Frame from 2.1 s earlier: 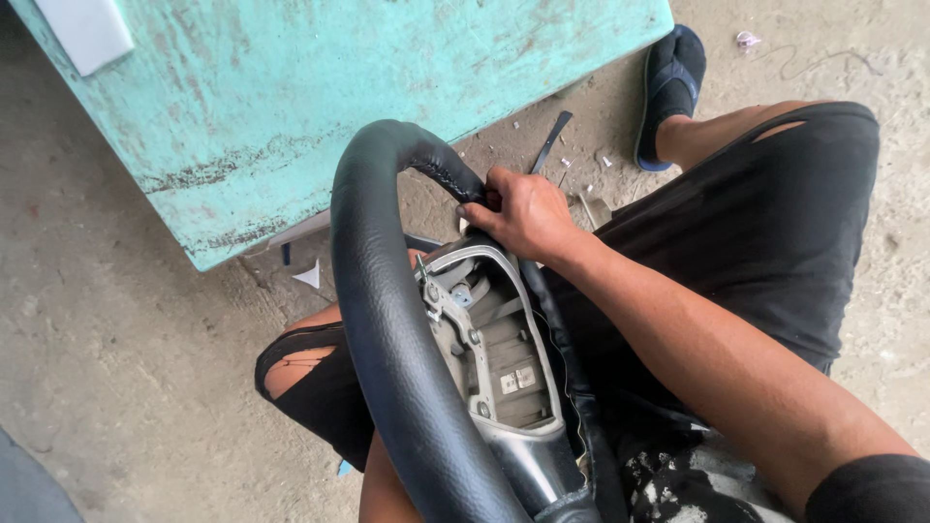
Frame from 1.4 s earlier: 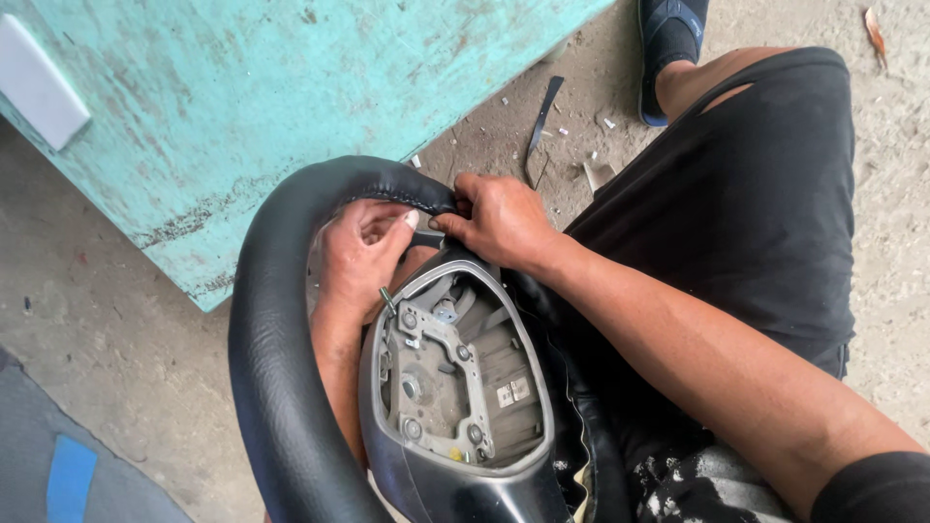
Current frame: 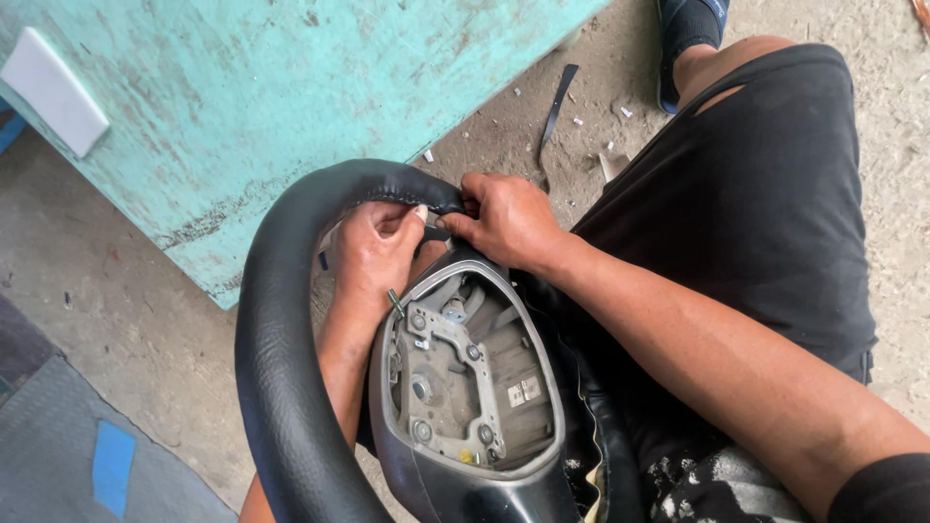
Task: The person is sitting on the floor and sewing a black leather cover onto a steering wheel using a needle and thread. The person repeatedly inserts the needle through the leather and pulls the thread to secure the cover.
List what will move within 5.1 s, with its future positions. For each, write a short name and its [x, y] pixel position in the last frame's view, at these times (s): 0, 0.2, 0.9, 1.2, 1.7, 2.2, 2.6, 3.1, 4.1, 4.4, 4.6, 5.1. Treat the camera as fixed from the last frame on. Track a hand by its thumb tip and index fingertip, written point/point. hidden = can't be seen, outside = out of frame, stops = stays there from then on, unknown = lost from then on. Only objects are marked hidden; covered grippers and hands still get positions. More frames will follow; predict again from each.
left hand: [420, 211]/[411, 208] [421, 211]/[414, 211] [434, 214]/[423, 210] [434, 215]/[421, 208] [435, 216]/[430, 203] [433, 215]/[426, 208] [433, 212]/[429, 205] [433, 211]/[429, 206] [434, 214]/[427, 209] [433, 214]/[427, 204] [435, 213]/[428, 201] [437, 212]/[434, 211]

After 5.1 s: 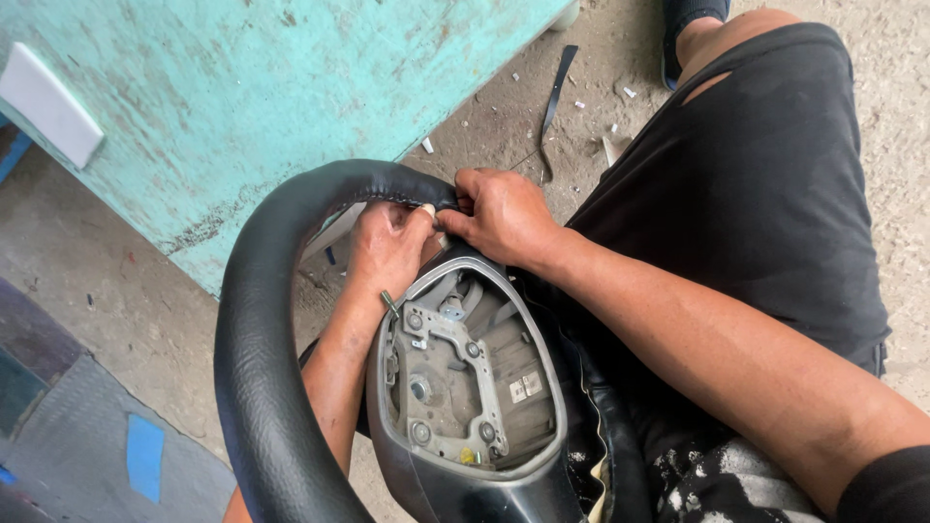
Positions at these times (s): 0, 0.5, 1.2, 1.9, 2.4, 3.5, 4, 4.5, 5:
left hand: [427, 211]/[425, 210] [426, 219]/[420, 204] [425, 214]/[415, 202] [426, 211]/[420, 221] [427, 207]/[415, 196] [399, 210]/[386, 208] [399, 206]/[390, 208] [401, 205]/[397, 209] [399, 206]/[399, 200]

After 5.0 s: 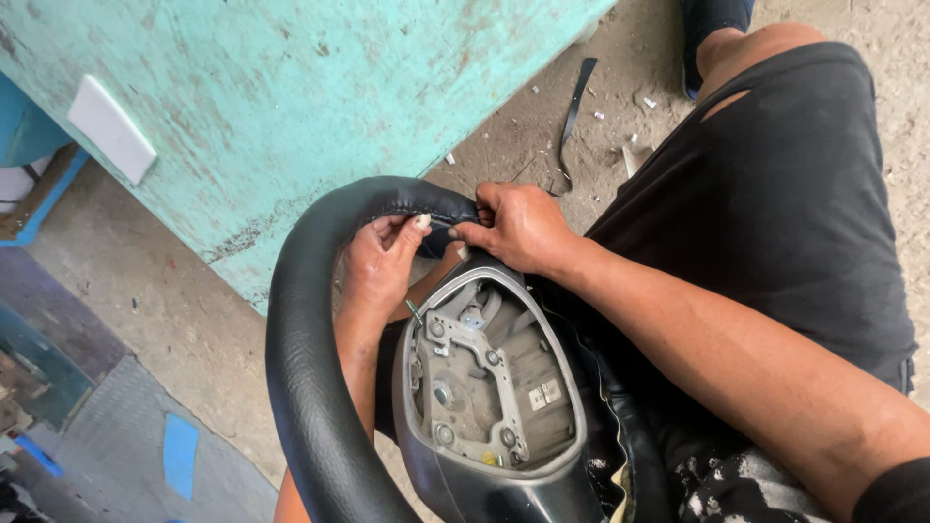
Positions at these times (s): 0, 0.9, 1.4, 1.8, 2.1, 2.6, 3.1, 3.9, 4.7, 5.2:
needle with black thread: hidden hidden hidden hidden hidden hidden hidden [476, 218] [461, 226] [491, 202]
left hand: [421, 219]/[421, 214] [428, 220]/[423, 213] [427, 221]/[424, 218] [424, 223]/[419, 224] [407, 221]/[405, 211] [411, 219]/[403, 209] [415, 218]/[405, 210] [439, 254]/[435, 219] [420, 250]/[435, 257] [383, 313]/[390, 300]
right hand: [453, 233]/[486, 218] [452, 232]/[486, 218] [450, 233]/[484, 217] [451, 234]/[483, 219] [448, 233]/[482, 216] [443, 232]/[481, 217] [449, 235]/[485, 219] [453, 233]/[476, 227] [453, 231]/[468, 231] [488, 177]/[488, 195]

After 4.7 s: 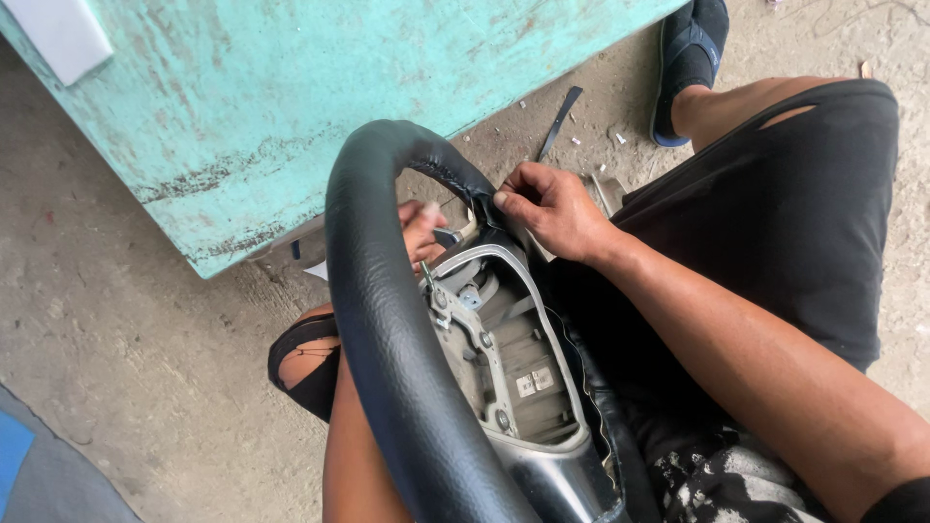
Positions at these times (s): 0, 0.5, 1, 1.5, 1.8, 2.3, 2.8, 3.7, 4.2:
needle with black thread: hidden hidden [293, 422] [348, 442] hidden hidden hidden hidden [469, 201]
needle with black thread: [496, 190] [539, 167] [683, 191] [770, 190] [783, 176] [835, 117] [504, 206] [500, 190] [484, 194]
left hand: [439, 212]/[448, 226] [387, 274]/[392, 263] [273, 457]/[279, 455] [344, 464]/[345, 461] [271, 373]/[264, 359] [452, 204]/[456, 206] [448, 210]/[455, 210] [459, 207]/[461, 209] [460, 206]/[460, 209]
right hand: [488, 193]/[499, 198] [542, 140]/[535, 160] [721, 206]/[743, 196] [854, 165]/[864, 170] [861, 139]/[862, 149] [904, 120]/[885, 132] [506, 225]/[514, 221] [502, 197]/[511, 198] [480, 194]/[498, 196]

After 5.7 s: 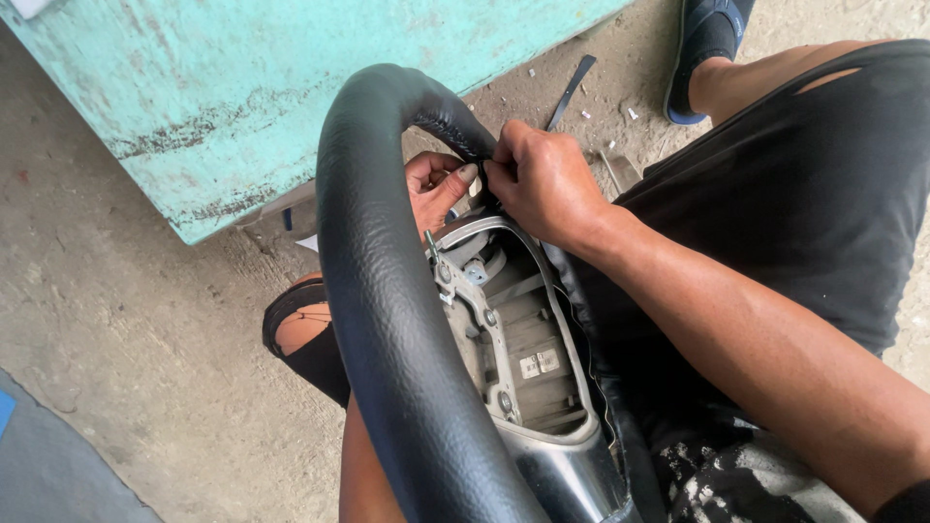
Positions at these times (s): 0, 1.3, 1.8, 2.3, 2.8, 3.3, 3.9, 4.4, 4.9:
needle with black thread: hidden [483, 161] [490, 162] [480, 165] [510, 153] [482, 173] [488, 162] [496, 164] [500, 163]
left hand: [470, 168]/[465, 172] [457, 182]/[455, 169] [456, 181]/[462, 175] [461, 178]/[463, 172] [464, 181]/[467, 182] [460, 183]/[476, 200] [459, 175]/[466, 180] [454, 172]/[462, 172] [449, 175]/[450, 176]
right hand: [483, 157]/[500, 155] [478, 161]/[496, 150] [494, 167]/[501, 161] [478, 168]/[490, 162] [498, 156]/[502, 156] [473, 177]/[491, 182] [482, 161]/[495, 179] [508, 168]/[513, 170] [511, 163]/[523, 164]

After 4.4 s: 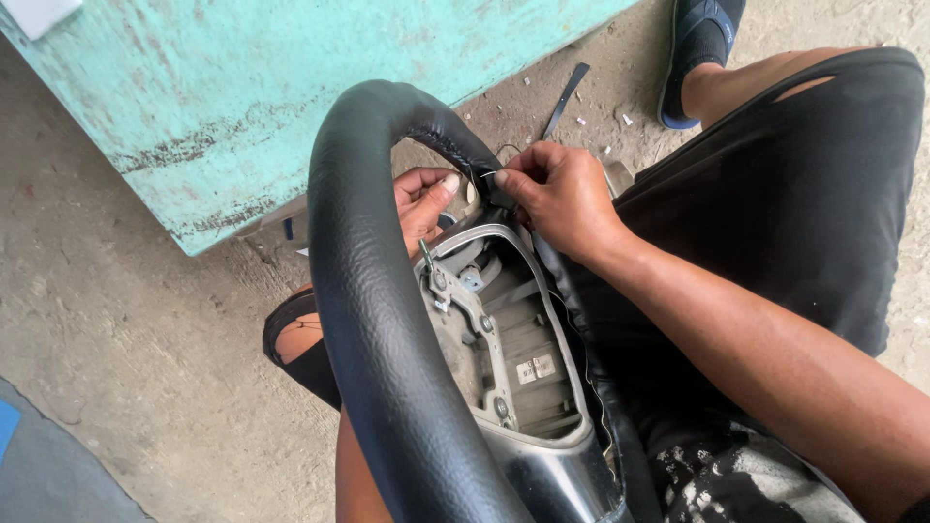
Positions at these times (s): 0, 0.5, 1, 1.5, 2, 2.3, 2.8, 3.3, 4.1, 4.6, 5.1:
right hand: [500, 176]/[505, 179] [503, 172]/[515, 173] [499, 168]/[513, 170] [488, 170]/[505, 174] [489, 172]/[505, 176] [486, 172]/[504, 176] [474, 172]/[492, 171] [473, 174]/[490, 171] [487, 176]/[501, 170] stops

